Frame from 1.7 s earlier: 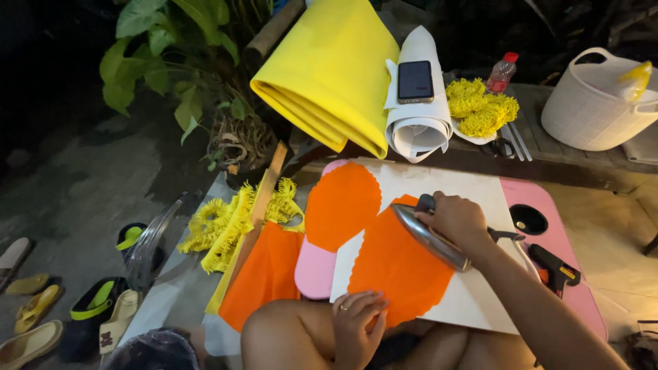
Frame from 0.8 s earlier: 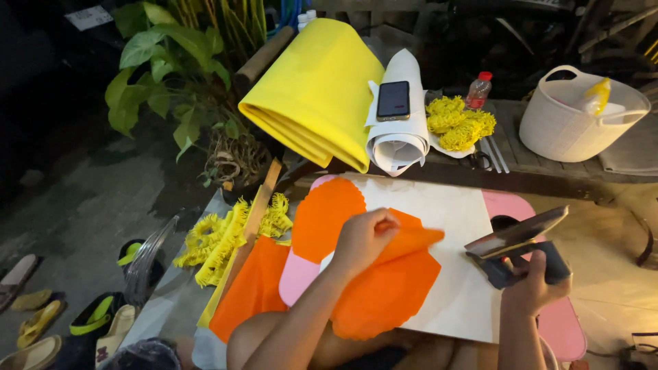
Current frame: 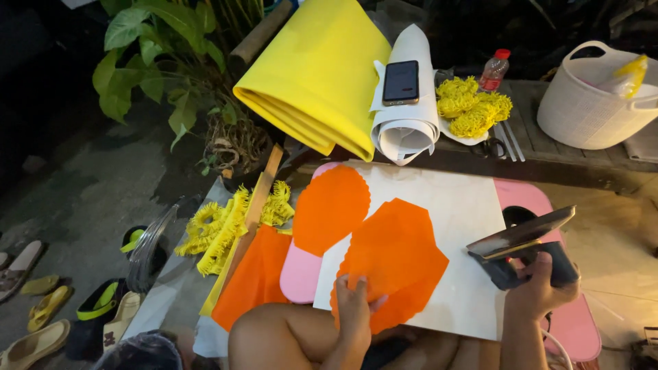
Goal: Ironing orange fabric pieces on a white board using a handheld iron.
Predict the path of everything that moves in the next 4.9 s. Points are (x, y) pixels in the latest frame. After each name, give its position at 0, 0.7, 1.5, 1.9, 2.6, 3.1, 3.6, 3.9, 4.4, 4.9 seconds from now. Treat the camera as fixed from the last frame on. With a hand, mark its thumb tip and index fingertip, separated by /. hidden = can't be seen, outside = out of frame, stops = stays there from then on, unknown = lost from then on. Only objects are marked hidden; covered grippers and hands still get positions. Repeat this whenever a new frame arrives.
handheld electric iron: (522, 250) (389, 252) (384, 246) (396, 231) (375, 284) (399, 240) (409, 234) (384, 284) (396, 249) (410, 233)
scalloped orange fabric piece: (389, 257) (375, 278) (373, 276) (374, 278) (374, 266) (374, 274) (377, 275) (375, 269) (374, 272) (379, 273)
left hand: (362, 278)/(355, 273) (362, 319)/(366, 312) (358, 316)/(356, 315) (357, 317)/(355, 316) (358, 318)/(347, 325) stops
right hand: (547, 259)/(545, 267) (380, 249)/(399, 234) (371, 232)/(390, 220) (382, 214)/(404, 207) (360, 279)/(382, 263) (383, 225)/(409, 215) (397, 218)/(418, 211) (369, 276)/(390, 260) (383, 234)/(405, 225) (401, 221)/(420, 214)

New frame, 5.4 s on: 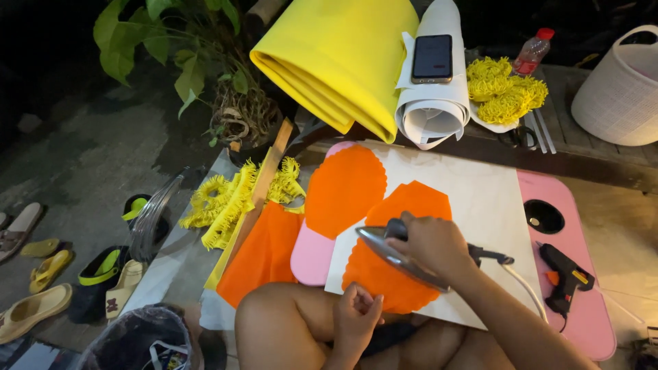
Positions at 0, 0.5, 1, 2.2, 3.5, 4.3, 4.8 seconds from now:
handheld electric iron: (401, 253) (430, 216) (407, 274) (535, 198) (546, 235) stops
scalloped orange fabric piece: (396, 252) (401, 255) (398, 246) (402, 259) (378, 215) (359, 187) (355, 189)
left hand: (382, 300)/(369, 306) (380, 299)/(367, 306) (382, 303)/(370, 309) (372, 306)/(359, 290) (354, 205)/(369, 182) (363, 180)/(359, 163) (372, 192)/(365, 167)
right hand: (390, 243)/(413, 231) (419, 196)/(445, 190) (396, 266)/(416, 250) (556, 194)/(568, 195) (568, 242)/(578, 238) (572, 241)/(583, 235) (571, 241)/(561, 248)

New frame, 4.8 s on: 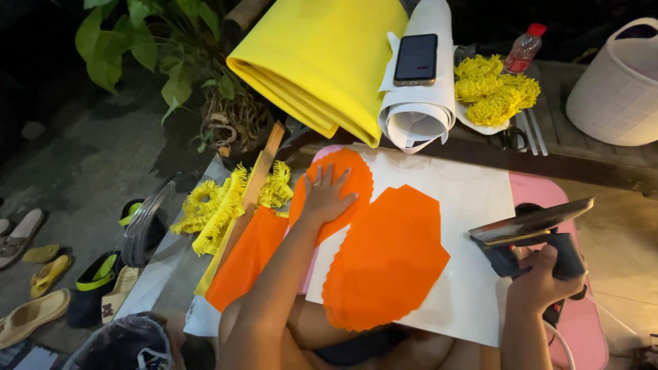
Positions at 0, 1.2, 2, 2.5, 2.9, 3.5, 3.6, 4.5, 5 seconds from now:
handheld electric iron: (529, 238) (526, 238) (526, 238) (515, 217) (368, 266) (407, 229) (411, 226) (390, 260) (415, 231)
scalloped orange fabric piece: (386, 259) (387, 260) (382, 257) (374, 260) (372, 261) (373, 266) stops
left hand: (354, 196)/(348, 170) (404, 204)/(408, 191) (349, 306)/(366, 292) (358, 326)/(365, 312) (358, 323)/(363, 314) (359, 326)/(359, 324) stops
right hand: (552, 248)/(541, 254) (547, 250)/(549, 254) (548, 250)/(544, 254) (534, 222)/(544, 227) (360, 270)/(387, 255) (395, 213)/(423, 205) (400, 208)/(426, 202) (378, 248)/(406, 239) (403, 212)/(427, 208)

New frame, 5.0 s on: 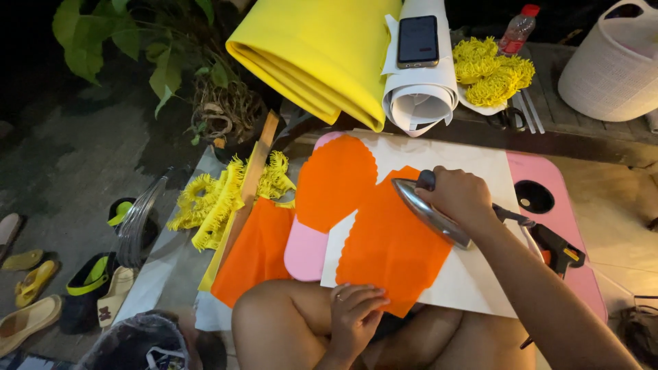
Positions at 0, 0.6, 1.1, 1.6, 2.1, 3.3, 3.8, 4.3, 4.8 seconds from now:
handheld electric iron: (432, 210) (409, 232) (452, 192) (552, 220) (550, 221) (407, 215) (399, 219) (390, 238) (417, 214)
scalloped orange fabric piece: (391, 247) (389, 246) (398, 243) (450, 218) (403, 241) (395, 249) (389, 253) (384, 255) (393, 250)
left hand: (382, 307)/(386, 301) (383, 306)/(387, 301) (387, 308)/(396, 278) (439, 207)/(441, 202) (358, 267)/(356, 256) (357, 285)/(343, 286) stops
right hand: (420, 192)/(442, 187) (399, 221)/(422, 211) (445, 174)/(468, 171) (579, 223)/(584, 228) (580, 230)/(586, 232) (398, 202)/(422, 196) (394, 216)/(422, 208) (384, 232)/(407, 224) (406, 200)/(426, 189)

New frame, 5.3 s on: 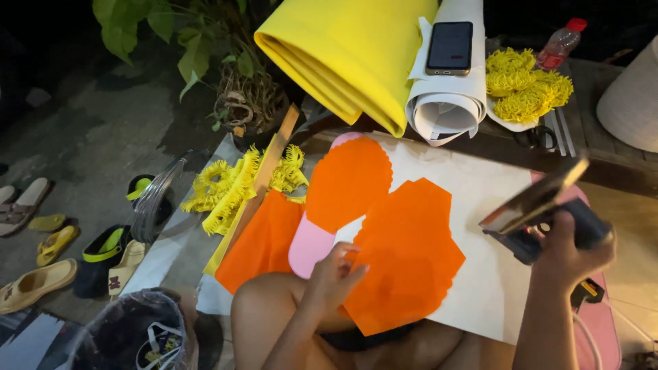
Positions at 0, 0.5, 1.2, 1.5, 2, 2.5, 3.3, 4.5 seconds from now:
handheld electric iron: (540, 211) (551, 245) (550, 244) (553, 249) (551, 248) (552, 246) (551, 245) (536, 221)
scalloped orange fabric piece: (399, 262) (391, 252) (358, 184) (348, 184) stops
scalloped orange fabric piece: hidden hidden (403, 257) (403, 257) (405, 256) (426, 231) (398, 258) (388, 266)
left hand: (362, 271)/(357, 253) (381, 238)/(393, 226) (346, 168)/(342, 159) (413, 208)/(416, 191) (431, 208)/(428, 184) (449, 158)/(449, 154) (371, 312)/(377, 309) (363, 328)/(367, 316)
right hand: (566, 215)/(583, 219) (583, 253)/(593, 260) (577, 254)/(595, 260) (584, 258)/(588, 266) (578, 260)/(586, 260) (579, 257)/(587, 264) (580, 256)/(588, 264) (554, 228)/(565, 227)

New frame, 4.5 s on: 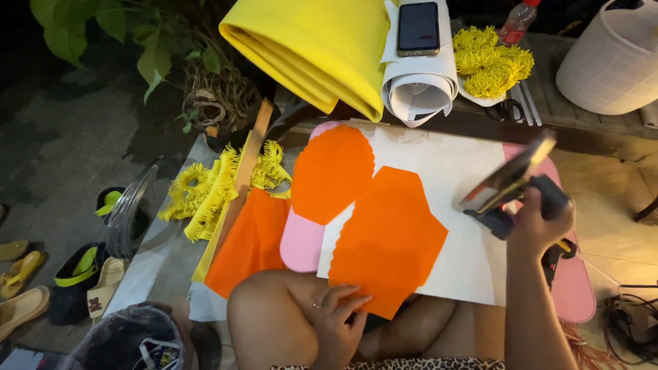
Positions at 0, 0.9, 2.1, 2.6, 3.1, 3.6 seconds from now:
handheld electric iron: (516, 188) (395, 222) (381, 253) (403, 209) (445, 182) (381, 241)
scalloped orange fabric piece: (382, 247) (385, 251) (383, 258) (385, 256) (395, 266) (397, 280)
left hand: (365, 310)/(368, 297) (370, 309)/(366, 311) (372, 318)/(369, 318) (371, 317)/(368, 316) (371, 341)/(368, 341) (370, 342)/(369, 341)
right hand: (533, 193)/(543, 190) (383, 213)/(407, 201) (370, 257)/(396, 237) (389, 199)/(415, 189) (438, 161)/(465, 156) (372, 241)/(394, 223)

